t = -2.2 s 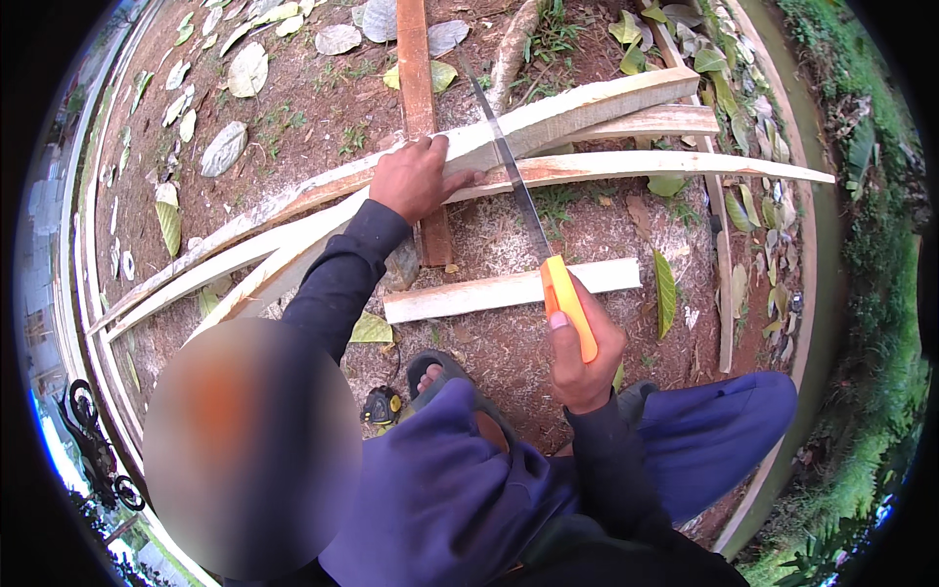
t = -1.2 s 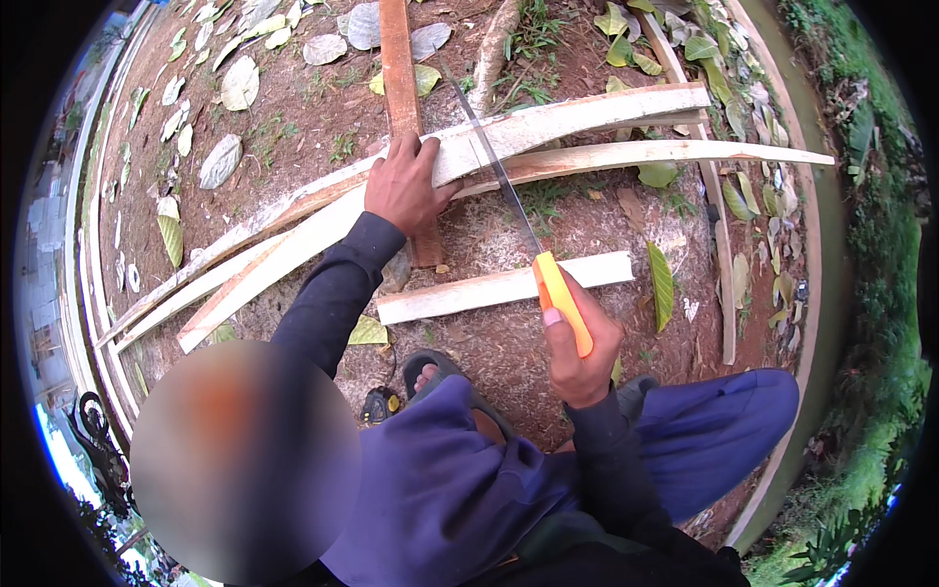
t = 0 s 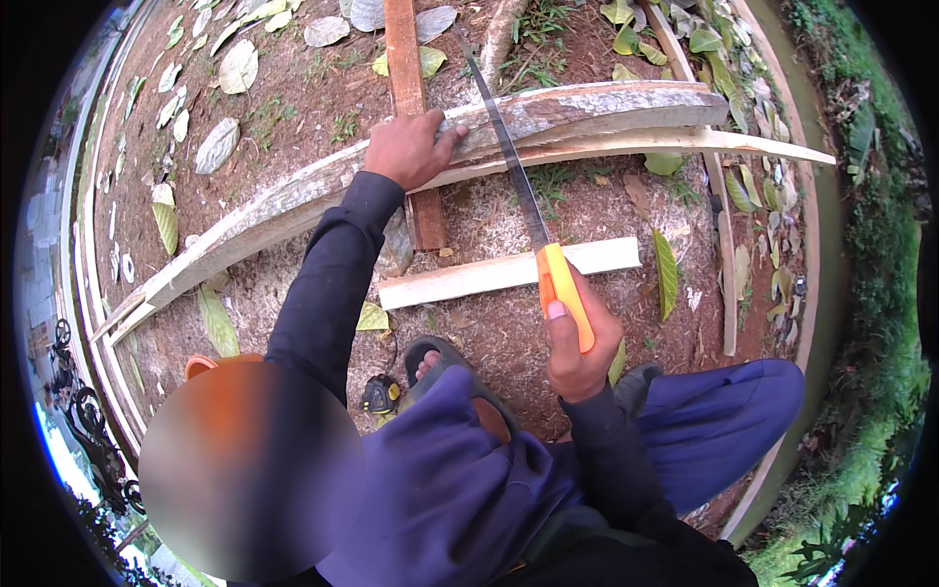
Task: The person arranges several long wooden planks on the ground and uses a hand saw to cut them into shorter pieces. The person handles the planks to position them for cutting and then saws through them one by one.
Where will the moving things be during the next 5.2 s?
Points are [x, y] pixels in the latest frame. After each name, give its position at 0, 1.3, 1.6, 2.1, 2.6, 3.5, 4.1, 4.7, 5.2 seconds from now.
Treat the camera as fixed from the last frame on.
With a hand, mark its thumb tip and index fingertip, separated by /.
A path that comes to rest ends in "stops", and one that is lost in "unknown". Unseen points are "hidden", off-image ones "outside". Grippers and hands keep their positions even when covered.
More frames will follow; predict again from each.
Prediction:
hand saw with orange handle: [537, 230] [524, 244] [543, 224] [537, 234] [508, 227] [510, 224] [508, 193] [517, 204] [521, 206]
long pale plank with bark edge: [359, 169] [365, 168] [345, 184] [362, 216] [339, 212] [345, 212] [350, 204] [341, 205] [334, 201]
left hand: [468, 131]/[434, 135] [484, 149]/[439, 146] [511, 142]/[462, 132] [489, 140]/[438, 157] [448, 173]/[399, 123] [453, 139]/[406, 175] [456, 137]/[411, 165] [451, 142]/[406, 170] [446, 137]/[407, 167]
right hand: [555, 306]/[565, 259] [542, 317]/[554, 273] [578, 311]/[570, 273] [569, 328]/[566, 279] [538, 305]/[542, 256] [543, 300]/[545, 247] [551, 267]/[551, 217] [558, 280]/[556, 235] [552, 276]/[551, 221]

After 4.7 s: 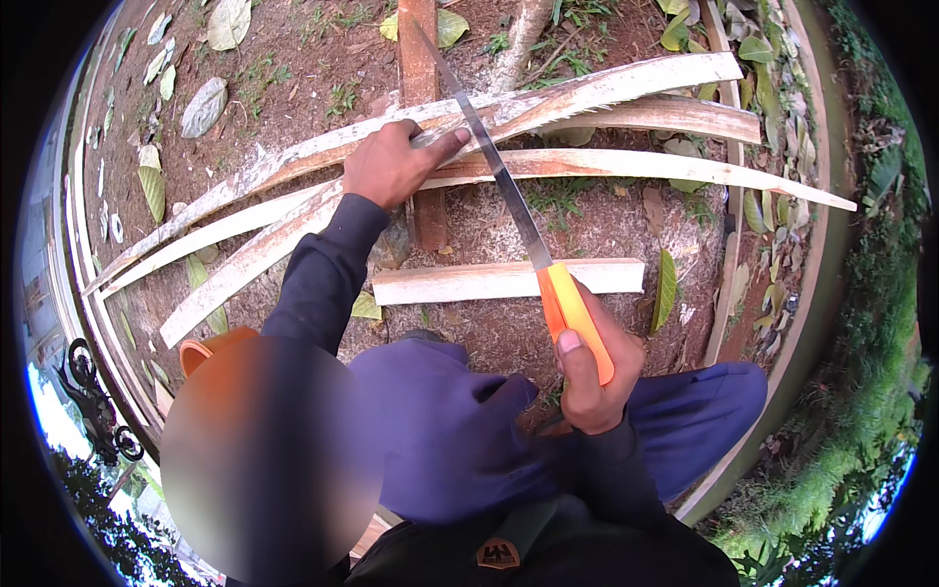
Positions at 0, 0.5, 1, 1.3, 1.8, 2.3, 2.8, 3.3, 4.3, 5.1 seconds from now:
hand saw with orange handle: [534, 245] [538, 258] [532, 259] [534, 261] [534, 236] [535, 243] [537, 240] [543, 231] [516, 193] [499, 163]
left hand: [466, 139]/[413, 157] [461, 132]/[414, 152] [471, 138]/[413, 156] [472, 141]/[416, 153] [474, 148]/[421, 162] [469, 147]/[419, 158] [470, 145]/[416, 153] [462, 141]/[412, 145] [470, 142]/[417, 151] [427, 141]/[415, 155]
right hand: [562, 341]/[569, 284] [557, 339]/[567, 279] [556, 346]/[564, 285] [558, 357]/[566, 294] [569, 342]/[571, 292] [573, 335]/[574, 272] [577, 334]/[575, 278] [571, 315]/[574, 262] [555, 283]/[554, 229] [534, 252]/[535, 201]

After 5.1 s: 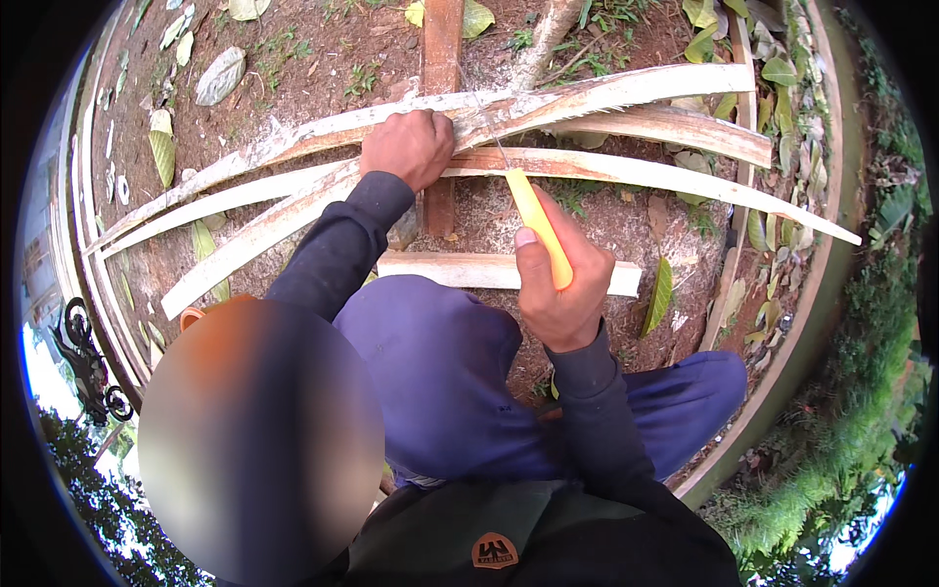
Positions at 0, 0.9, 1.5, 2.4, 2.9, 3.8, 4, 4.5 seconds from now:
hand saw with orange handle: [508, 161] [507, 152] [533, 271] [517, 188] [509, 145] [510, 145] [533, 244] [531, 226]
left hand: [439, 129]/[426, 141] [441, 123]/[427, 139] [438, 116]/[423, 137] [442, 119]/[428, 139] [447, 120]/[431, 139] [447, 110]/[428, 120] [438, 106]/[418, 115] [446, 116]/[427, 121]
right hand: [533, 250]/[539, 201] [521, 226]/[531, 174] [555, 342]/[564, 290] [537, 284]/[547, 231] [529, 241]/[540, 194] [539, 226]/[538, 191] [555, 319]/[558, 280] [549, 299]/[553, 260]

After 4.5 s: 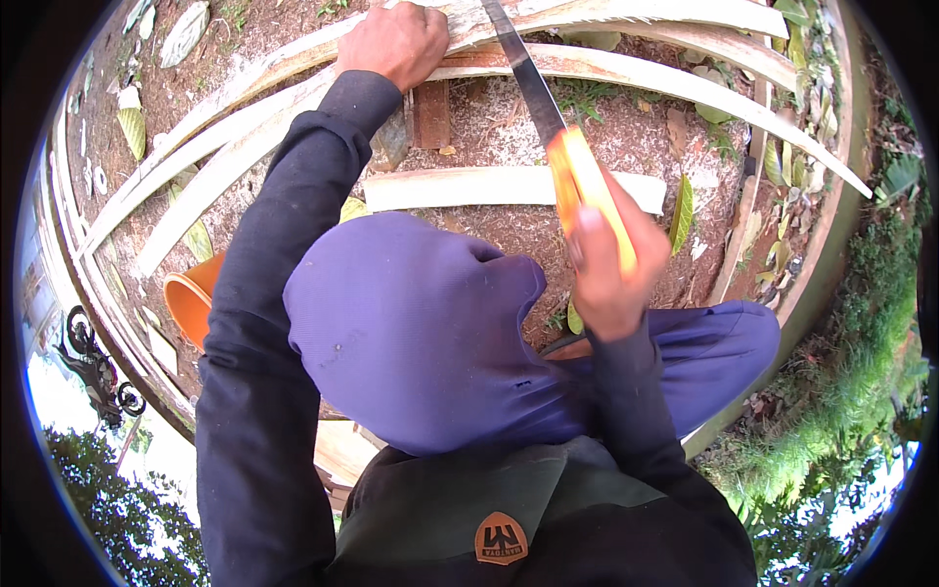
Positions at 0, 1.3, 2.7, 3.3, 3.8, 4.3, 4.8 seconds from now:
hand saw with orange handle: [547, 117] [530, 1] [627, 171] [637, 173] [635, 194] [601, 219] [601, 219]
long pale plank with bark edge: [315, 100] [306, 92] [282, 144] [265, 157] stops
short pale wood offcut with bark edge: hidden hidden outside outside hidden [186, 428] [327, 373]
left hand: [435, 16]/[414, 29] [430, 11]/[408, 29] outside outside [448, 167]/[463, 105] [469, 267]/[418, 208] [382, 259]/[349, 215]
right hand: [576, 204]/[576, 160] [539, 111]/[542, 70] [531, 257]/[572, 218] [516, 253]/[548, 222] [532, 250]/[558, 216] [461, 203]/[478, 98] [475, 201]/[491, 175]

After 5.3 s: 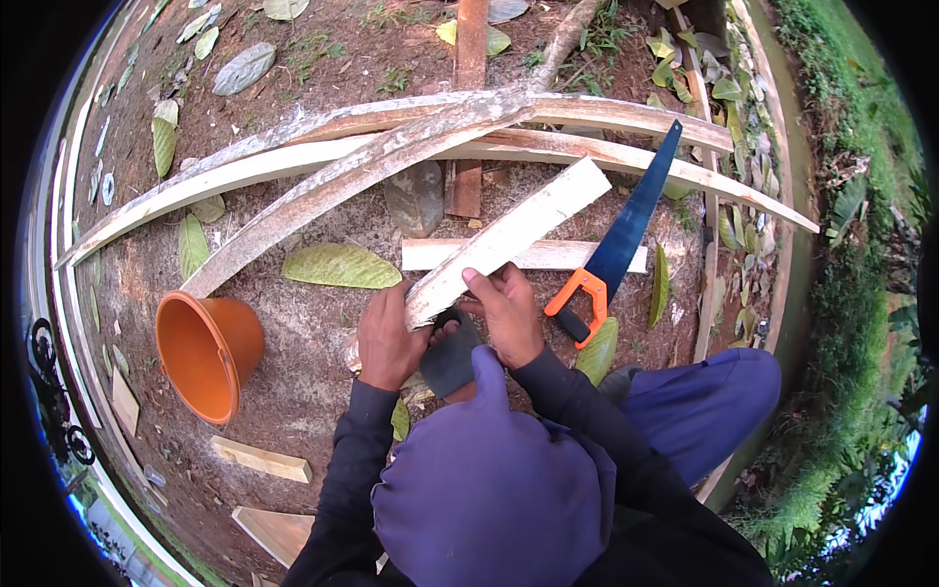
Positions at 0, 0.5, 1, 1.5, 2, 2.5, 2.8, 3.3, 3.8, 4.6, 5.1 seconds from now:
long pale plank with bark edge: [352, 170] [352, 170] [352, 170] [352, 170] [330, 188] [119, 92] [268, 114] [370, 265] [391, 251] [382, 268] [381, 228]
short pale wood offcut with bark edge: [502, 242] [355, 318] [302, 436] [281, 442] stops
left hand: [429, 318]/[410, 285] [354, 382]/[329, 360] [346, 490]/[318, 502] [370, 298]/[319, 267] [324, 211]/[313, 176] unknown
right hand: [466, 274]/[473, 263] [558, 220]/[559, 213] [544, 198]/[541, 193] [526, 203]/[527, 193] [535, 229]/[537, 215] [551, 221]/[554, 201] [569, 248]/[629, 180] [557, 356]/[593, 288] [557, 296]/[585, 257] [547, 290]/[567, 265] [564, 217]/[581, 195]

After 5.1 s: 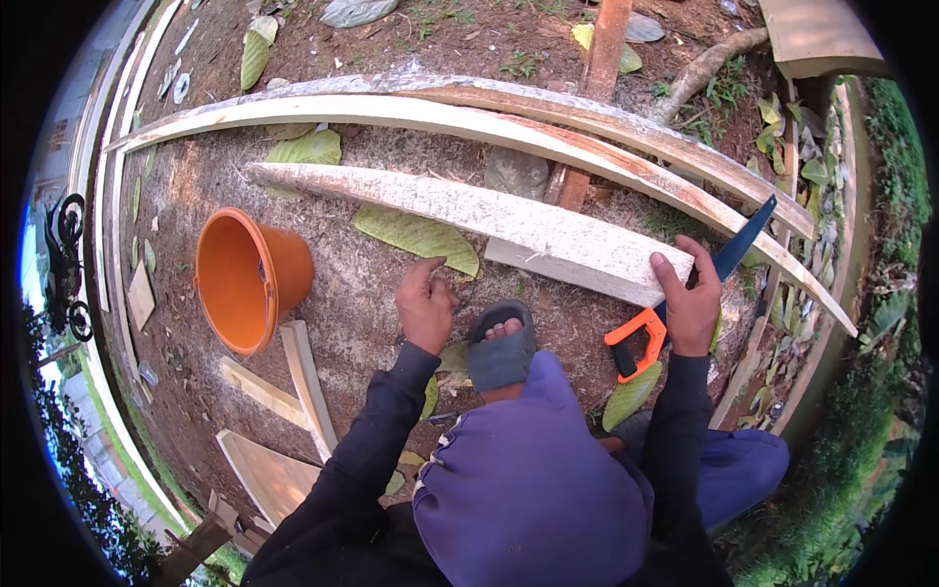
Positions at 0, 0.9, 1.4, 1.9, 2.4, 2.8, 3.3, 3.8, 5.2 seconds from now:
long pale plank with bark edge: [477, 210] [488, 158] [486, 172] [488, 158] [502, 111] [517, 106] [501, 183] [502, 169] [479, 223]
short yellowish wood block: [266, 393] [262, 398] [266, 394] [232, 407] [218, 331] [468, 339] [517, 303] [510, 300] [540, 276]
left hand: [452, 284]/[447, 261] [337, 416]/[308, 411] [301, 400]/[281, 420] [220, 417]/[229, 406] [240, 453]/[235, 402] [394, 411]/[394, 363] [463, 373]/[447, 333] [473, 379]/[449, 344] [541, 340]/[500, 310]
right hand: [658, 258]/[677, 242] [682, 208]/[689, 197] [676, 218]/[685, 211] [715, 197]/[715, 177] [793, 152]/[753, 118] [778, 139]/[753, 100] [667, 220]/[679, 196] [687, 209]/[690, 186] [633, 266]/[636, 256]

